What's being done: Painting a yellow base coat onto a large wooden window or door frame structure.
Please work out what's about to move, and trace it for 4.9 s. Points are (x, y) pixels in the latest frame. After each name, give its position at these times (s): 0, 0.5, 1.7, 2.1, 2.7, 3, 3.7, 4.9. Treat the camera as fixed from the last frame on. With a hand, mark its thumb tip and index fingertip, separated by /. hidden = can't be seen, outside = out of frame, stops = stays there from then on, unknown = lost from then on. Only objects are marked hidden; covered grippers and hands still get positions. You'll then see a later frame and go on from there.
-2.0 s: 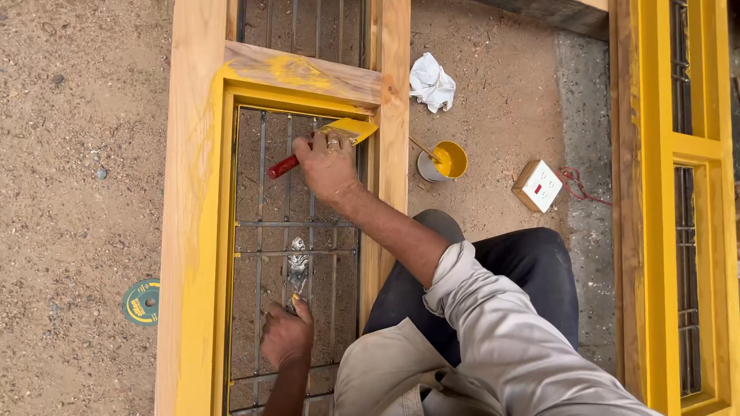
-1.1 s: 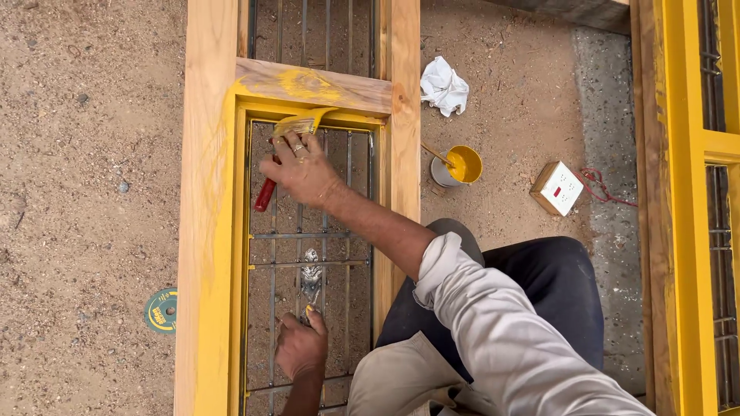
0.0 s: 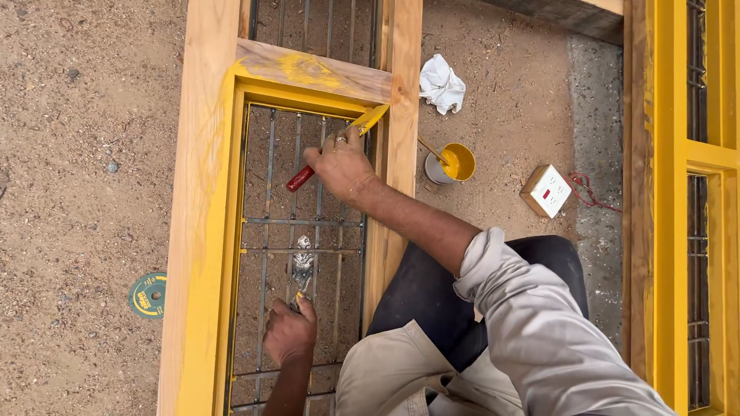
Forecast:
red-handled paintbrush: (338, 144) (333, 139) (355, 137) (340, 119) (340, 118) (324, 146) (331, 136) (361, 134)
right hand: (325, 161)/(324, 156) (325, 152)/(321, 145) (347, 157)/(343, 149) (330, 125)/(327, 113) (326, 124)/(322, 112) (312, 162)/(309, 156) (322, 158)/(322, 144) (353, 142)/(359, 134)

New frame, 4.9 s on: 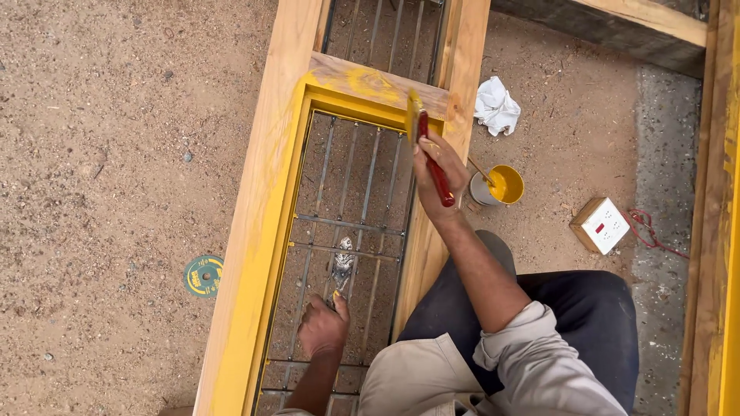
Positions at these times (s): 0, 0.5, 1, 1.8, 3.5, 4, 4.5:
red-handled paintbrush: (425, 141) (443, 127) (429, 129) (532, 97) (566, 203) (618, 161) (657, 107)
right hand: (417, 148)/(424, 140) (438, 133)/(442, 124) (419, 145)/(425, 127) (526, 93)/(539, 83) (586, 210)/(580, 211) (638, 171)/(625, 164) (699, 91)/(680, 97)

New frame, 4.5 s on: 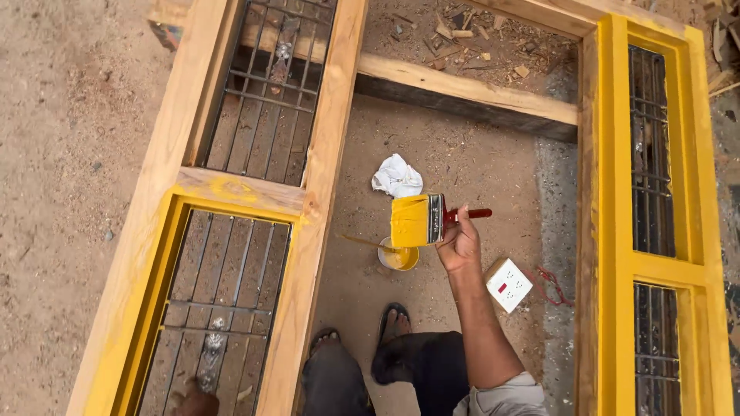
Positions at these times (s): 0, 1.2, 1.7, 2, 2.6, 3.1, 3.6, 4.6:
red-handled paintbrush: (439, 218) (229, 340) (246, 340) (235, 346) (255, 228) (247, 219) (208, 403) (248, 284)
right hand: (464, 208)/(454, 211) (224, 341)/(224, 338) (239, 344)/(237, 341) (231, 344)/(232, 341) (255, 236)/(250, 229) (253, 242)/(250, 237) (208, 407)/(212, 397) (248, 293)/(246, 281)

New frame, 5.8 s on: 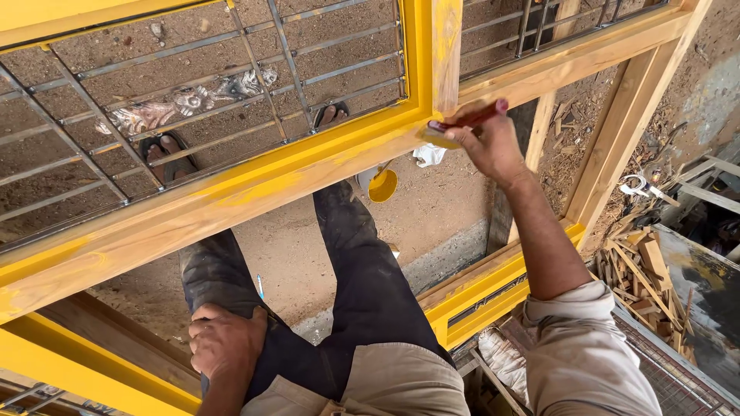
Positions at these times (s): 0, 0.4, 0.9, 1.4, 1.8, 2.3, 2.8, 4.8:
red-handled paintbrush: (457, 122) (297, 146) (417, 93) (265, 141) (175, 166) (420, 86) hidden (412, 222)
left hand: (261, 310)/(187, 321) (261, 308)/(186, 320) (264, 305)/(189, 317) (250, 307)/(177, 320) (248, 313)/(176, 327) (260, 308)/(185, 323) (266, 306)/(195, 321) (263, 337)/(212, 340)
right hand: (440, 135)/(448, 124) (293, 149)/(302, 133) (394, 81)/(406, 75) (253, 141)/(266, 126) (152, 158)/(179, 158) (406, 90)/(423, 85) unknown

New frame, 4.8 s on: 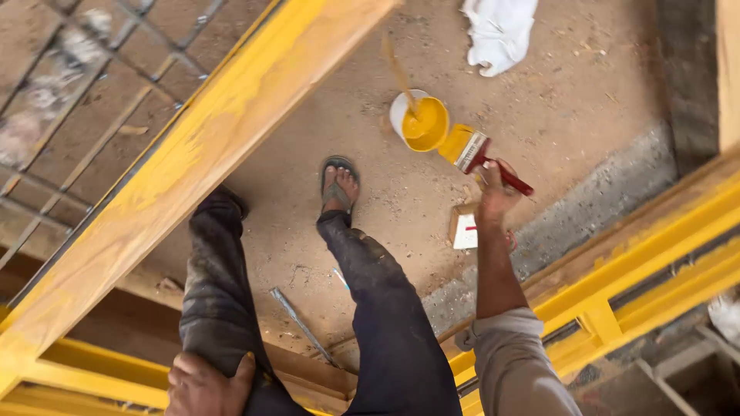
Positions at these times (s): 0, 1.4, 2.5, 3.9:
red-handled paintbrush: (483, 159) outside outside (134, 111)
left hand: (254, 359)/(186, 368) (141, 399)/(120, 405) (136, 391)/(125, 402) (120, 388)/(104, 401)
right hand: (494, 163)/(499, 159) outside outside (121, 119)/(117, 90)

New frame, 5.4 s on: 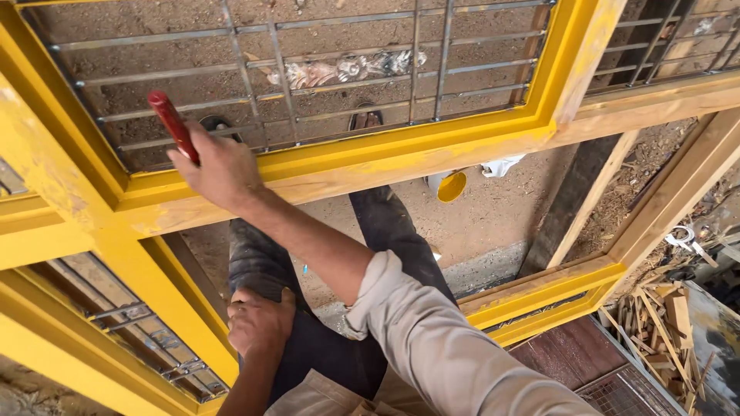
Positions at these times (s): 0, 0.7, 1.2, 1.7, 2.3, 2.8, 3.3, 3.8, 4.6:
red-handled paintbrush: (185, 141) (372, 83) (244, 127) (301, 117) (303, 130) (501, 86) (285, 124) (546, 87) (458, 155)
left hand: (291, 286)/(234, 294) (269, 297)/(220, 307) (259, 299)/(215, 309) (258, 294)/(214, 306) (276, 288)/(221, 298) (300, 279)/(242, 288) (292, 280)/(236, 288) (301, 278)/(240, 279) (313, 267)/(264, 246)
right hand: (185, 147)/(199, 120) (363, 69)/(377, 65) (221, 120)/(230, 111) (290, 111)/(299, 107) (296, 114)/(309, 120) (493, 84)/(507, 75) (269, 116)/(285, 122) (556, 71)/(560, 81) (469, 156)/(460, 151)

